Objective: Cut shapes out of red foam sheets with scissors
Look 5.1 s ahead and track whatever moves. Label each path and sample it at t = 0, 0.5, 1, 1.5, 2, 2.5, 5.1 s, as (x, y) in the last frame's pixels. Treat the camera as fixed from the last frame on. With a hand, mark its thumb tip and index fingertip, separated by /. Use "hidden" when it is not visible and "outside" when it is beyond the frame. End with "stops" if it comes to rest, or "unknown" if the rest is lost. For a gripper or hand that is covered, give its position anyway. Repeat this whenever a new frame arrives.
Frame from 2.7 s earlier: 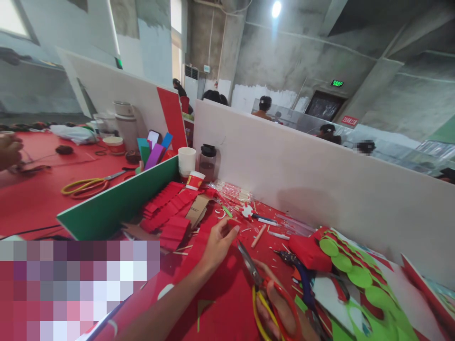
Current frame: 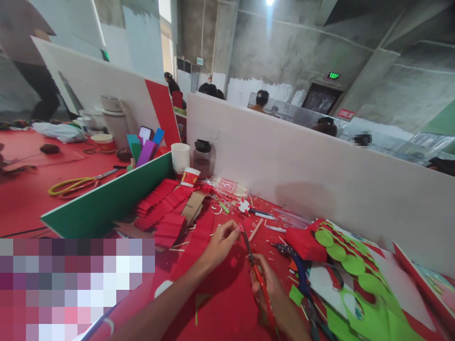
left hand: (242, 228)/(238, 238) (246, 232)/(239, 244) (244, 235)/(240, 243) (245, 234)/(240, 243) (246, 233)/(240, 243) (245, 234)/(239, 243) (250, 237)/(243, 247)
right hand: (247, 280)/(246, 264) (254, 276)/(246, 263) (257, 277)/(245, 263) (259, 276)/(245, 263) (251, 273)/(246, 265) (249, 275)/(246, 265) unknown

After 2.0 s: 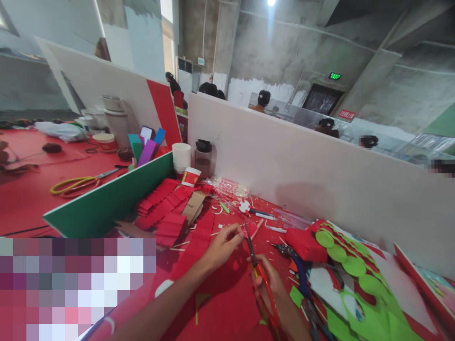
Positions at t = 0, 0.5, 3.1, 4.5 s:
small red foam piece: (245, 230) (245, 231) (245, 233) (245, 240)

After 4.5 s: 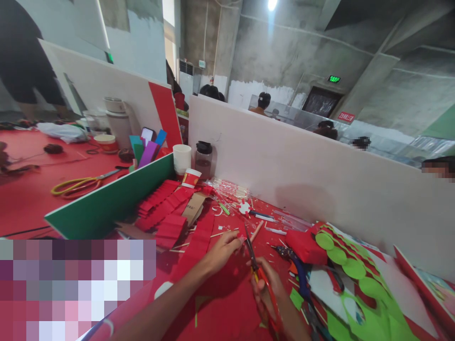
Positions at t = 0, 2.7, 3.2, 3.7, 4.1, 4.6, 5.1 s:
small red foam piece: (245, 242) (244, 234) (244, 234) (243, 232) (238, 230) stops
left hand: (246, 239)/(242, 252) (248, 236)/(241, 245) (247, 236)/(240, 245) (244, 235)/(239, 241) (243, 230)/(241, 234) (243, 232)/(240, 229) (245, 232)/(240, 231)

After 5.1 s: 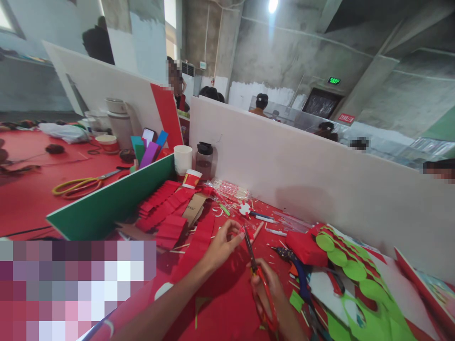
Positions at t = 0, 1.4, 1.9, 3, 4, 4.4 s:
small red foam piece: (239, 230) (241, 237) (240, 236) (242, 237) stops
left hand: (246, 234)/(240, 232) (241, 241)/(237, 245) (241, 242)/(236, 245) (241, 244)/(236, 246) (242, 244)/(238, 247) (245, 247)/(241, 250)
right hand: (253, 273)/(248, 268) (258, 284)/(248, 275) (252, 280)/(249, 276) (255, 287)/(246, 273) (259, 293)/(248, 273) (259, 289)/(248, 274)

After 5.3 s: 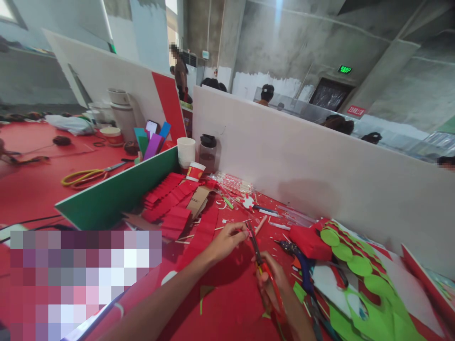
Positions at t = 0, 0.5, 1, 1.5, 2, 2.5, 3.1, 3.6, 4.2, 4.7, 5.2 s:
scissors with red and yellow handles: (260, 261) (259, 260) (258, 260) (258, 261) (261, 259) (273, 253) (265, 261) (269, 264) (276, 255) (274, 249) (273, 248)
small red foam piece: (247, 231) (249, 235) (249, 234) (249, 234) (250, 238) (257, 258) (254, 259) (259, 258) (243, 264) (234, 230) (231, 227)
left hand: (250, 236)/(245, 242) (256, 238)/(248, 246) (255, 234)/(246, 248) (254, 233)/(244, 247) (253, 237)/(243, 247) (264, 262)/(254, 264) (258, 262)/(252, 260) (261, 258)/(257, 260) (250, 277)/(246, 270) (238, 234)/(233, 239) (232, 229)/(233, 227)
right hand: (261, 270)/(251, 264) (263, 272)/(252, 265) (265, 273)/(251, 264) (254, 266)/(250, 263) (259, 265)/(252, 261) (259, 260)/(266, 249) (258, 269)/(258, 253) (260, 268)/(260, 253) (265, 263)/(268, 247) (272, 260)/(271, 246) (270, 257)/(271, 246)

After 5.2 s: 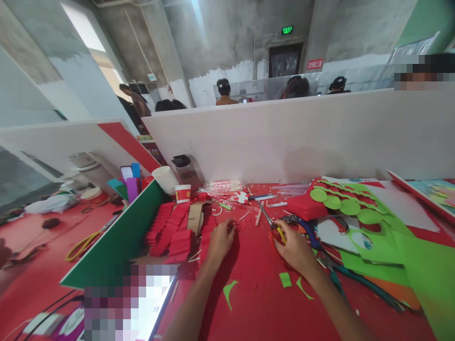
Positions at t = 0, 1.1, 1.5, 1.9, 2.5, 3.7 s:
scissors with red and yellow handles: (274, 226) (278, 228) (279, 226) (284, 224) (287, 230) (288, 245)
left hand: (234, 227)/(236, 225) (246, 264)/(248, 262) (244, 262)/(247, 260) (242, 260)/(245, 261) (253, 260)/(245, 264) (237, 251)/(242, 252)
right hand: (274, 235)/(272, 225) (279, 237)/(276, 226) (279, 236)/(278, 226) (284, 234)/(283, 225) (277, 234)/(278, 227) (288, 247)/(288, 242)

